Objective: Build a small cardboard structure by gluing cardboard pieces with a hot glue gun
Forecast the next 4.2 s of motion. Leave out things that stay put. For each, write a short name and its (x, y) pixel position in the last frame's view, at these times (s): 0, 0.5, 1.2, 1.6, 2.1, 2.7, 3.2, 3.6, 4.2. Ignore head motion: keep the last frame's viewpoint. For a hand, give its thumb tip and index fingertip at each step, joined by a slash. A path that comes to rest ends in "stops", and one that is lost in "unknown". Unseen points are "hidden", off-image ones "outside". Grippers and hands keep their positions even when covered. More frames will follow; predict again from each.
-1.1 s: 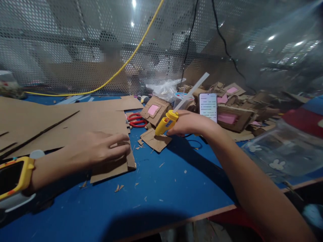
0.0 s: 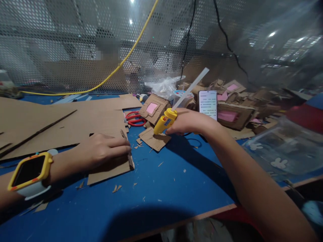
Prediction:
yellow hot glue gun: (166, 121) (166, 121) (166, 122) (169, 128) (186, 103) (169, 105) (173, 104) (168, 110) (162, 116)
long flat cardboard base panel: (108, 164) (109, 165) (109, 165) (107, 147) (107, 147) (115, 148) (122, 148) (99, 164) (102, 164)
notched cardboard strip: (128, 150) (128, 150) (126, 152) (123, 152) (123, 152) (132, 147) (140, 144) (123, 151) (124, 152)
small square cardboard scrap: (155, 140) (155, 140) (155, 140) (159, 148) stops
left hand: (125, 153)/(130, 152) (123, 154)/(131, 152) (117, 152)/(130, 150) (174, 210)/(162, 187) (151, 185)/(155, 176) unknown
right hand: (168, 133)/(170, 134) (168, 133)/(170, 135) (167, 134)/(167, 133) (174, 141)/(176, 141) (178, 120)/(187, 120) (159, 111)/(164, 111) (163, 112)/(166, 114) unknown

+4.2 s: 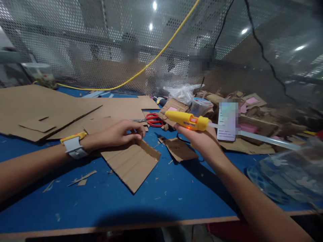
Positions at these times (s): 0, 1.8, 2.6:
long flat cardboard base panel: (127, 156) (130, 162) (124, 148)
notched cardboard strip: (148, 148) (153, 152) hidden
left hand: (142, 136)/(140, 141) (149, 146)/(142, 152) (163, 158)/(160, 161)
right hand: (174, 125)/(176, 123) (178, 123)/(183, 124) (180, 123)/(183, 124)

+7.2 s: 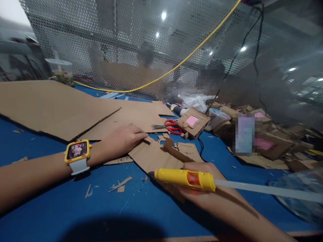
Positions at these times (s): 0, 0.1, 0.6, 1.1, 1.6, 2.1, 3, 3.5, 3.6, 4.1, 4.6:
yellow hot glue gun: hidden (186, 179) (188, 181) (191, 183) (194, 184) (197, 187) (199, 187) (199, 188) (200, 189) (204, 194) (207, 197)

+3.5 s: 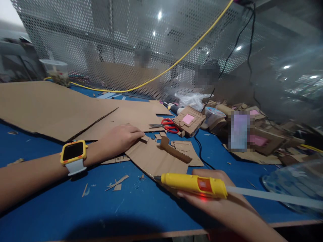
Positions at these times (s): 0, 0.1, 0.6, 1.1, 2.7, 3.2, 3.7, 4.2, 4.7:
yellow hot glue gun: (194, 184) (195, 185) (199, 189) (202, 192) (211, 198) (218, 201) (219, 203) (224, 207) (224, 208)
right hand: (176, 187)/(188, 195) (178, 188)/(193, 198) (181, 190)/(195, 202) (187, 198)/(200, 209) (194, 197)/(214, 210) (199, 200)/(221, 216) (198, 205)/(214, 217) (200, 199)/(224, 217) (202, 200)/(229, 219)

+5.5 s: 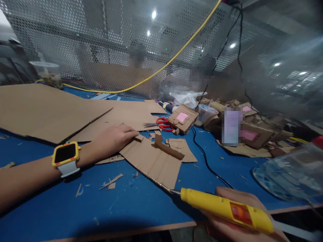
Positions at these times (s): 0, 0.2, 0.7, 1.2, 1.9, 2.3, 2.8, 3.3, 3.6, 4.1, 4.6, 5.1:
yellow hot glue gun: (226, 209) (227, 210) (211, 167) (201, 143) (198, 132) stops
long flat cardboard base panel: (145, 157) (145, 157) (145, 156) (146, 155) (186, 174) stops
narrow cardboard strip: (138, 137) (138, 137) (137, 137) (137, 136) (139, 145) (171, 180) (162, 172) (159, 182) (161, 184) (159, 185) (164, 188) (164, 184)
left hand: (133, 136)/(138, 136) (133, 136)/(138, 136) (134, 136)/(138, 136) (133, 136)/(137, 136) (139, 144)/(146, 146) (169, 170)/(166, 177) (159, 166)/(163, 171) (151, 170)/(157, 178) (155, 173)/(159, 180) (151, 171)/(156, 181) (163, 177)/(159, 186) (156, 171)/(168, 171)
right hand: (200, 206)/(221, 225) (201, 213)/(221, 226) unknown

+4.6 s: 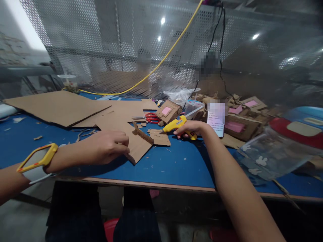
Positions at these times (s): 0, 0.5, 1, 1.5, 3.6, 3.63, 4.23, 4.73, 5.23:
narrow cardboard strip: (128, 156) (127, 152) (124, 150) (130, 150) stops
left hand: (125, 146)/(126, 156) (121, 142)/(133, 144) (114, 137)/(124, 138) (121, 140)/(122, 147) (120, 142)/(123, 145) (120, 142)/(123, 145) (120, 142)/(123, 147) (120, 142)/(123, 147) (123, 138)/(134, 133)

